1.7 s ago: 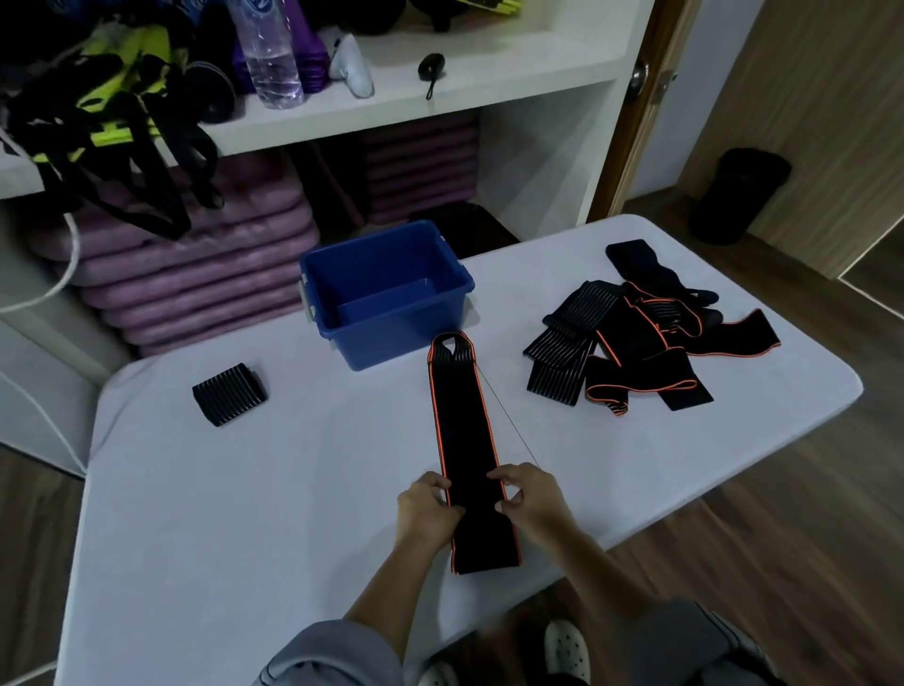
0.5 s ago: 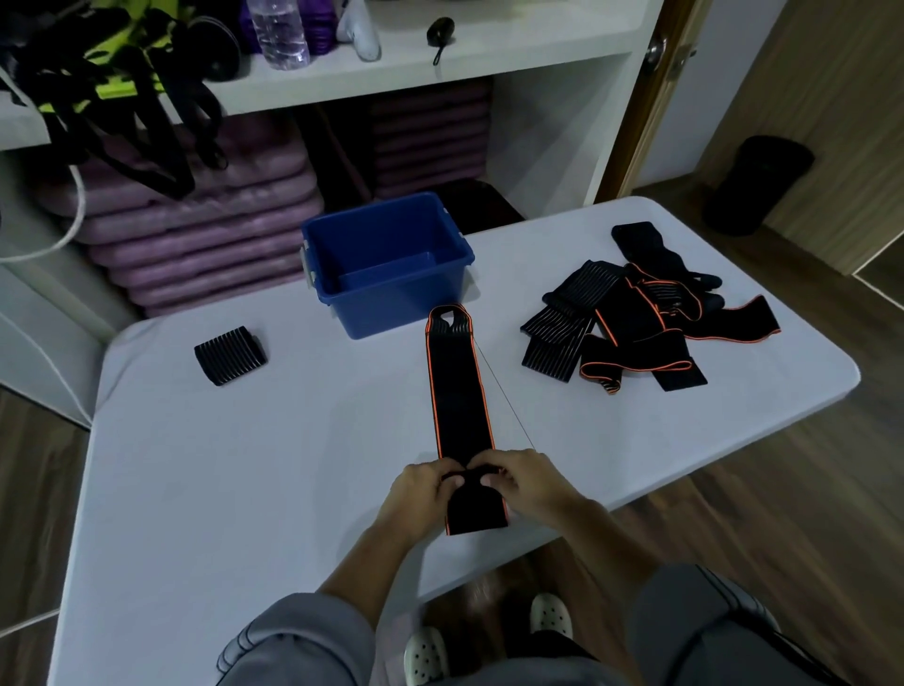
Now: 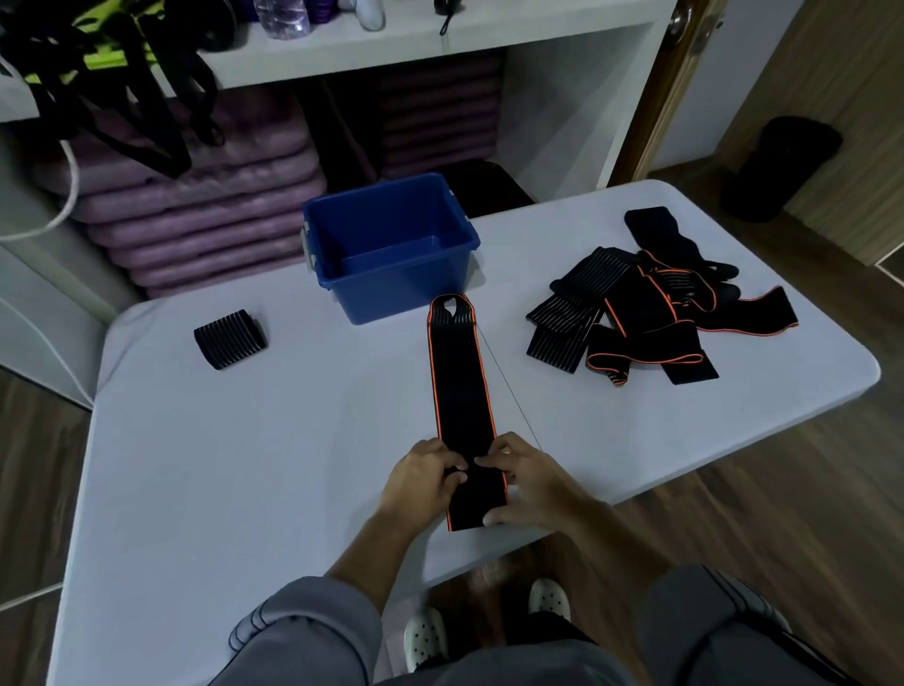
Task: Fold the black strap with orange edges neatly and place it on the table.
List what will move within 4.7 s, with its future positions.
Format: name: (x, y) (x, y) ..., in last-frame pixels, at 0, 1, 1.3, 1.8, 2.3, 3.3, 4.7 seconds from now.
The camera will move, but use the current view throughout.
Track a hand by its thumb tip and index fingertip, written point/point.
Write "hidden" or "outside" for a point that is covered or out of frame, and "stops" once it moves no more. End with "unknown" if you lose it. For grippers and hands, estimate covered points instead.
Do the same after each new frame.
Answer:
black strap with orange edges: (463, 410) (462, 389) (463, 392) (462, 394) (445, 409) (442, 418) (423, 427)
left hand: (462, 469)/(465, 459) (463, 441)/(458, 435) (463, 439)/(455, 429) (461, 482)/(461, 441) (454, 439)/(448, 432) (432, 435)/(428, 417) (403, 421)/(400, 418)
right hand: (481, 518)/(476, 456) (484, 435)/(493, 451) (485, 436)/(492, 433) (485, 488)/(478, 444) (477, 438)/(470, 422) (462, 430)/(456, 412) (430, 423)/(422, 399)

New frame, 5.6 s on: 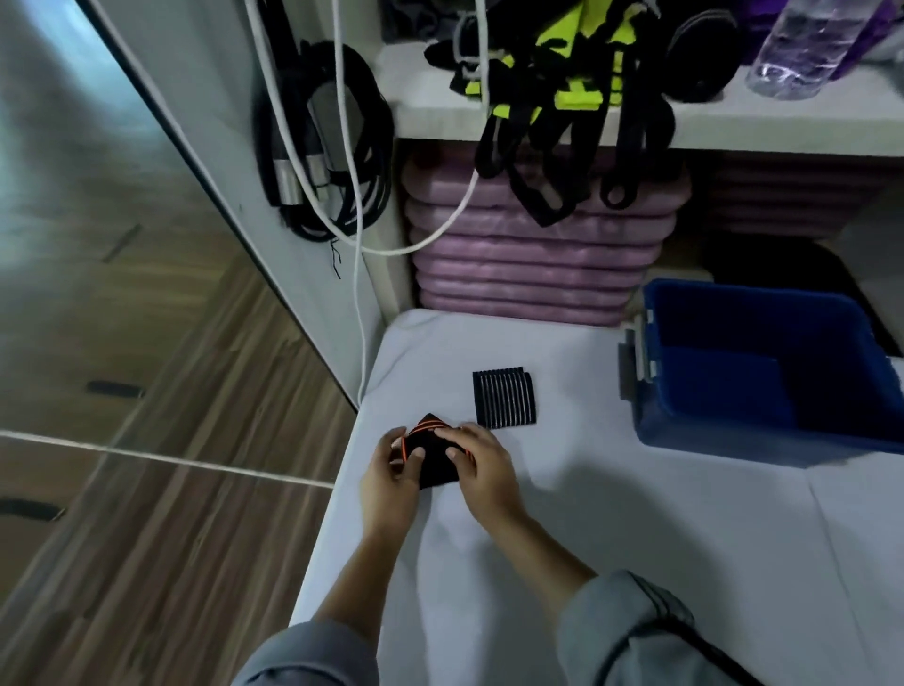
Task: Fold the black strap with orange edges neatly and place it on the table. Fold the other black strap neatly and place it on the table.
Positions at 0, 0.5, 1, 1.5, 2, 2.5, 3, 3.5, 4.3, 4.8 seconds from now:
black strap with orange edges: (429, 451) (429, 424) stops
left hand: (418, 452)/(411, 431) (416, 425)/(412, 411) (415, 421)/(412, 392) (414, 432)/(409, 393) (473, 496)/(472, 475) (778, 652)/(767, 619) outside outside outside outside
right hand: (454, 449)/(437, 431) (434, 429)/(435, 397) (436, 421)/(432, 386) (442, 432)/(436, 394) (523, 499)/(524, 470) (863, 679)/(844, 642) outside outside outside outside

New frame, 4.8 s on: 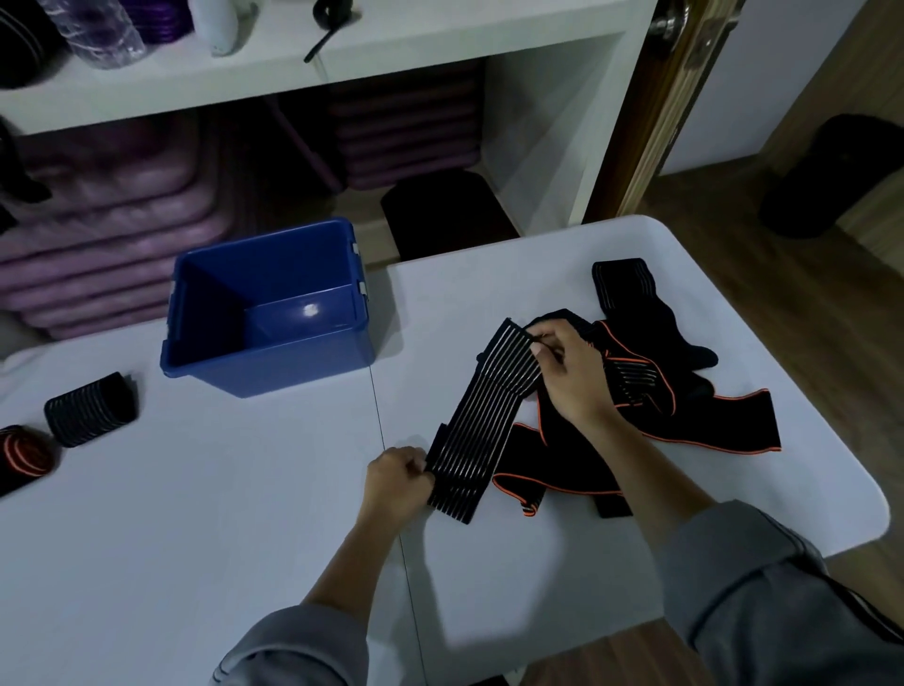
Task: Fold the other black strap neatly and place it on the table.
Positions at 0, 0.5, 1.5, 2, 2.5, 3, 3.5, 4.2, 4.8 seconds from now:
black strap with thin white stripes: (483, 421) (484, 428) (426, 477) (413, 482) (415, 478) (438, 380) (475, 323) (363, 354) (273, 380)
left hand: (419, 480)/(425, 480) (464, 449)/(448, 426) (432, 391)/(432, 387) (401, 385)/(402, 384) (402, 386)/(405, 381) (436, 251)/(445, 236) (452, 142)/(445, 65) (292, 112)/(297, 79) (111, 89)/(76, 69)
right hand: (538, 345)/(530, 335) (527, 379)/(518, 369) (459, 376)/(450, 372) (498, 385)/(506, 353) (501, 383)/(514, 368) (524, 201)/(494, 199) (518, 94)/(455, 108) (353, 140)/(287, 100) (233, 117)/(141, 34)

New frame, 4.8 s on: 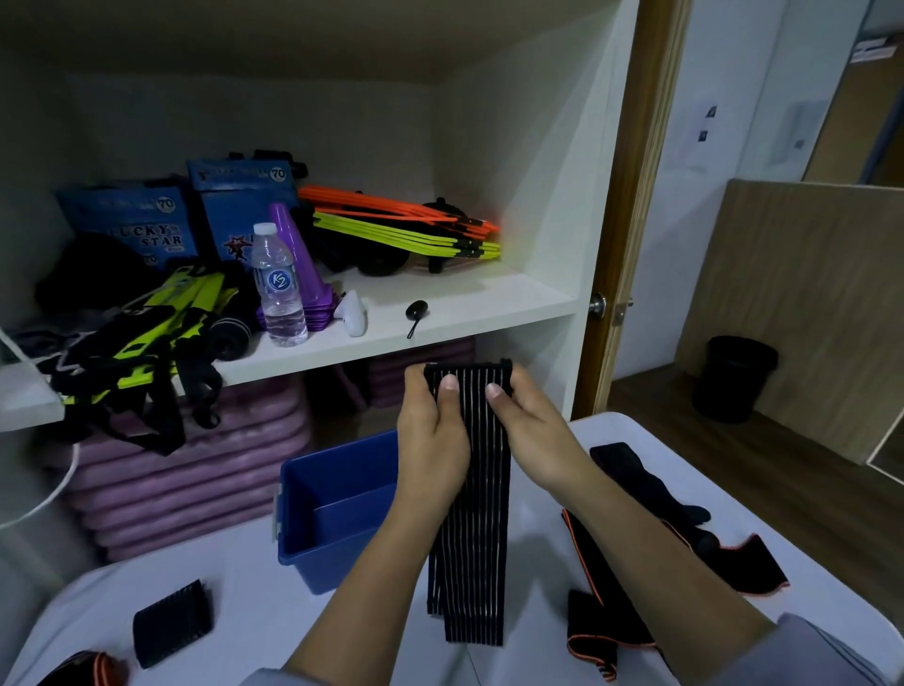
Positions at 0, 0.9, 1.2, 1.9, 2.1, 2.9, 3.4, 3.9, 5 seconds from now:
black strap with thin white stripes: (476, 506) (494, 431) (499, 426) (475, 660) (475, 664) (482, 639) (484, 631) (482, 653) (477, 668)
left hand: (450, 374)/(462, 372) (474, 336)/(472, 342) (481, 416)/(484, 408) outside outside (490, 528)/(472, 504) (491, 515)/(481, 501) (466, 595)/(472, 567) outside
right hand: (486, 380)/(471, 359) (510, 328)/(509, 331) (518, 408)/(518, 403) outside outside (507, 531)/(522, 517) (503, 519)/(504, 507) (514, 602)/(507, 579) outside

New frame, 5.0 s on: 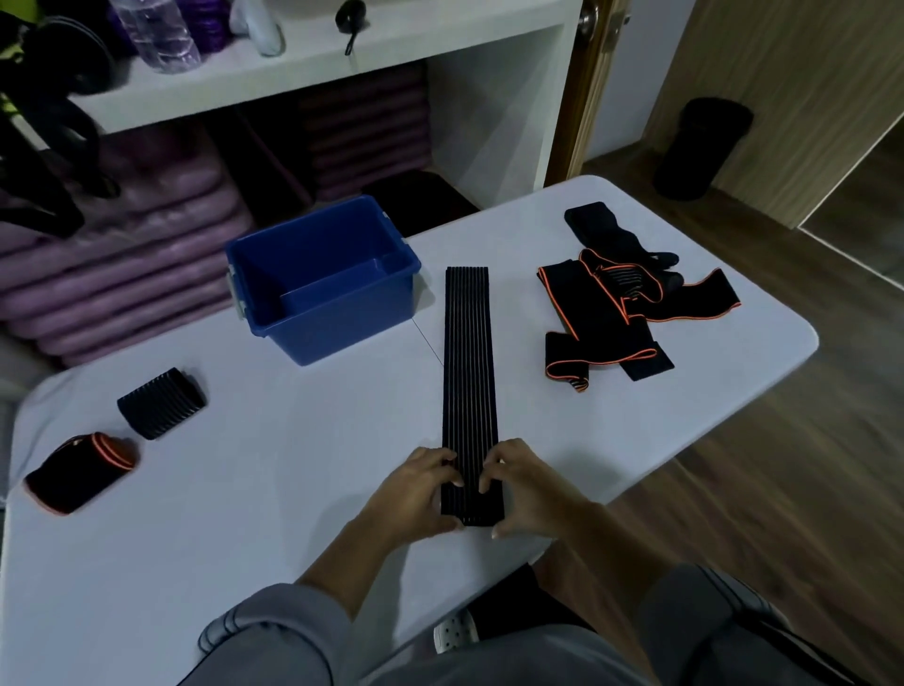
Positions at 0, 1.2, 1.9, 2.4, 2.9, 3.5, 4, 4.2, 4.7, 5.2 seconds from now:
black strap with thin white stripes: (469, 393) (468, 394) (467, 387) (469, 399) (467, 392) (468, 401) (469, 398) (470, 411) (473, 409) (474, 423)
left hand: (463, 524)/(463, 480) (451, 474)/(439, 444) (444, 467)/(443, 468) (445, 464)/(439, 433) (441, 477)/(453, 452) (447, 447)/(443, 415) (451, 439)/(448, 425) (447, 445)/(440, 427) (453, 470)/(459, 420) (455, 432)/(449, 406)
right hand: (487, 536)/(483, 491) (490, 488)/(492, 462) (492, 461)/(492, 457) (485, 469)/(489, 443) (489, 467)/(482, 450) (488, 448)/(486, 426) (488, 439)/(489, 416) (487, 437)/(494, 415) (489, 470)/(483, 430) (488, 437)/(486, 415)

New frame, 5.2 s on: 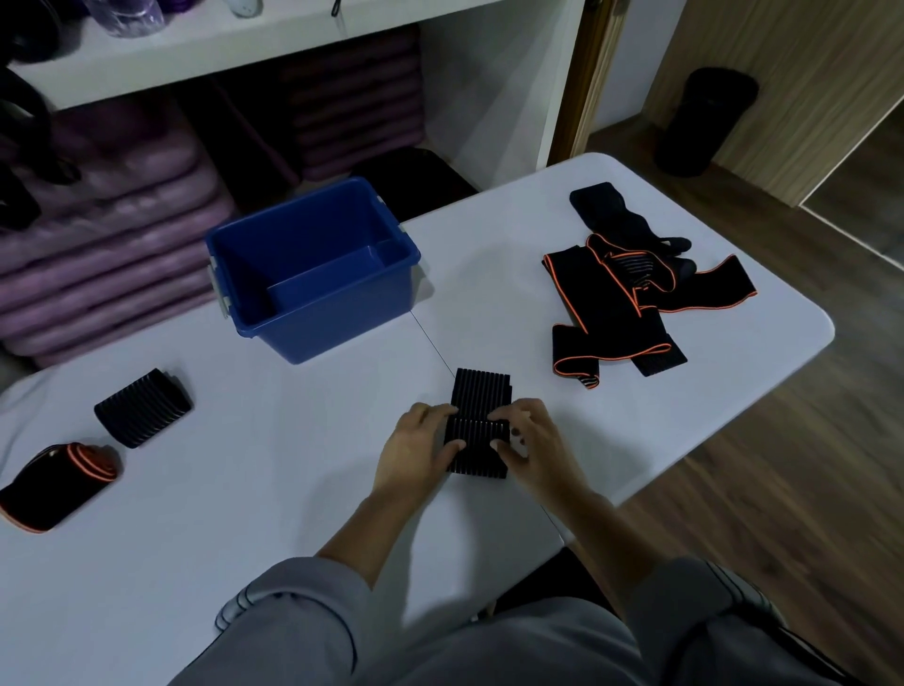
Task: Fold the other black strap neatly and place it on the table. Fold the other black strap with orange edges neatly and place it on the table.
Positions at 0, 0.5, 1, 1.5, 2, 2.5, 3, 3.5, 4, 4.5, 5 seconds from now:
black strap with thin white stripes: (479, 426) (479, 420) (476, 431) (456, 436) (277, 464) (193, 465) (195, 462) (190, 457) stops
left hand: (460, 437)/(452, 408) (460, 444)/(461, 413) (453, 419)/(452, 409) (430, 431)/(424, 415) (241, 475)/(227, 463) (152, 480)/(126, 466) (152, 476)/(129, 471) (204, 521)/(197, 507) (438, 439)/(432, 419) (594, 340)/(587, 328) (607, 290)/(595, 276)
right hand: (495, 442)/(493, 418) (501, 447)/(500, 415) (491, 426)/(504, 401) (473, 434)/(468, 406) (283, 450)/(270, 418) (185, 446)/(167, 418) (187, 443)/(169, 414) (276, 452)/(277, 426) (493, 414)/(492, 394) (671, 319)/(660, 314) (642, 270)/(649, 250)

